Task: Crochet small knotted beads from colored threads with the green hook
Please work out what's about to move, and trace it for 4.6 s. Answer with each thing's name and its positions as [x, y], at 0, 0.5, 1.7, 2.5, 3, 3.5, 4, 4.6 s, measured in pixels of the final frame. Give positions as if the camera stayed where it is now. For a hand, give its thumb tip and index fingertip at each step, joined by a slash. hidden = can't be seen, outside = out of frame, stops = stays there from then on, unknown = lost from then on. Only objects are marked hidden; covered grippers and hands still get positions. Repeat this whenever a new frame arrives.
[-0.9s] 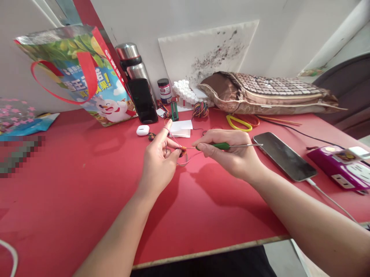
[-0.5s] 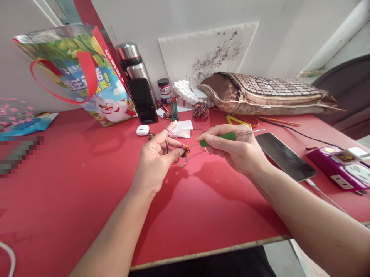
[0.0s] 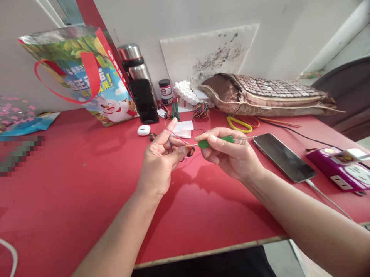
green-handled crochet hook: [217, 142] [215, 137] [210, 141] [211, 146] [218, 142] [219, 141] [225, 137] [230, 135]
left hand: [193, 147]/[181, 118] [190, 142]/[175, 117] [188, 140]/[160, 116] [192, 143]/[172, 114] [189, 142]/[168, 119] [188, 141]/[167, 119] [189, 142]/[169, 118] [192, 144]/[175, 118]
right hand: [206, 137]/[199, 139] [204, 131]/[198, 133] [199, 136]/[192, 136] [202, 143]/[188, 139] [207, 136]/[197, 136] [207, 134]/[199, 135] [211, 131]/[205, 134] [214, 128]/[209, 134]

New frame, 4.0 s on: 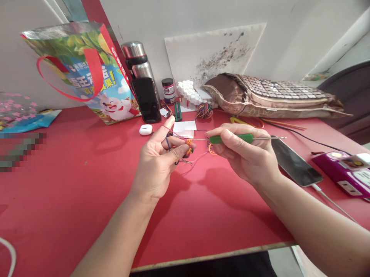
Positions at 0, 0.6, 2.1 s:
green-handled crochet hook: [232, 138] [237, 136] [221, 139]
right hand: [217, 132]/[211, 134] [221, 128]/[215, 134] [212, 128]/[201, 133]

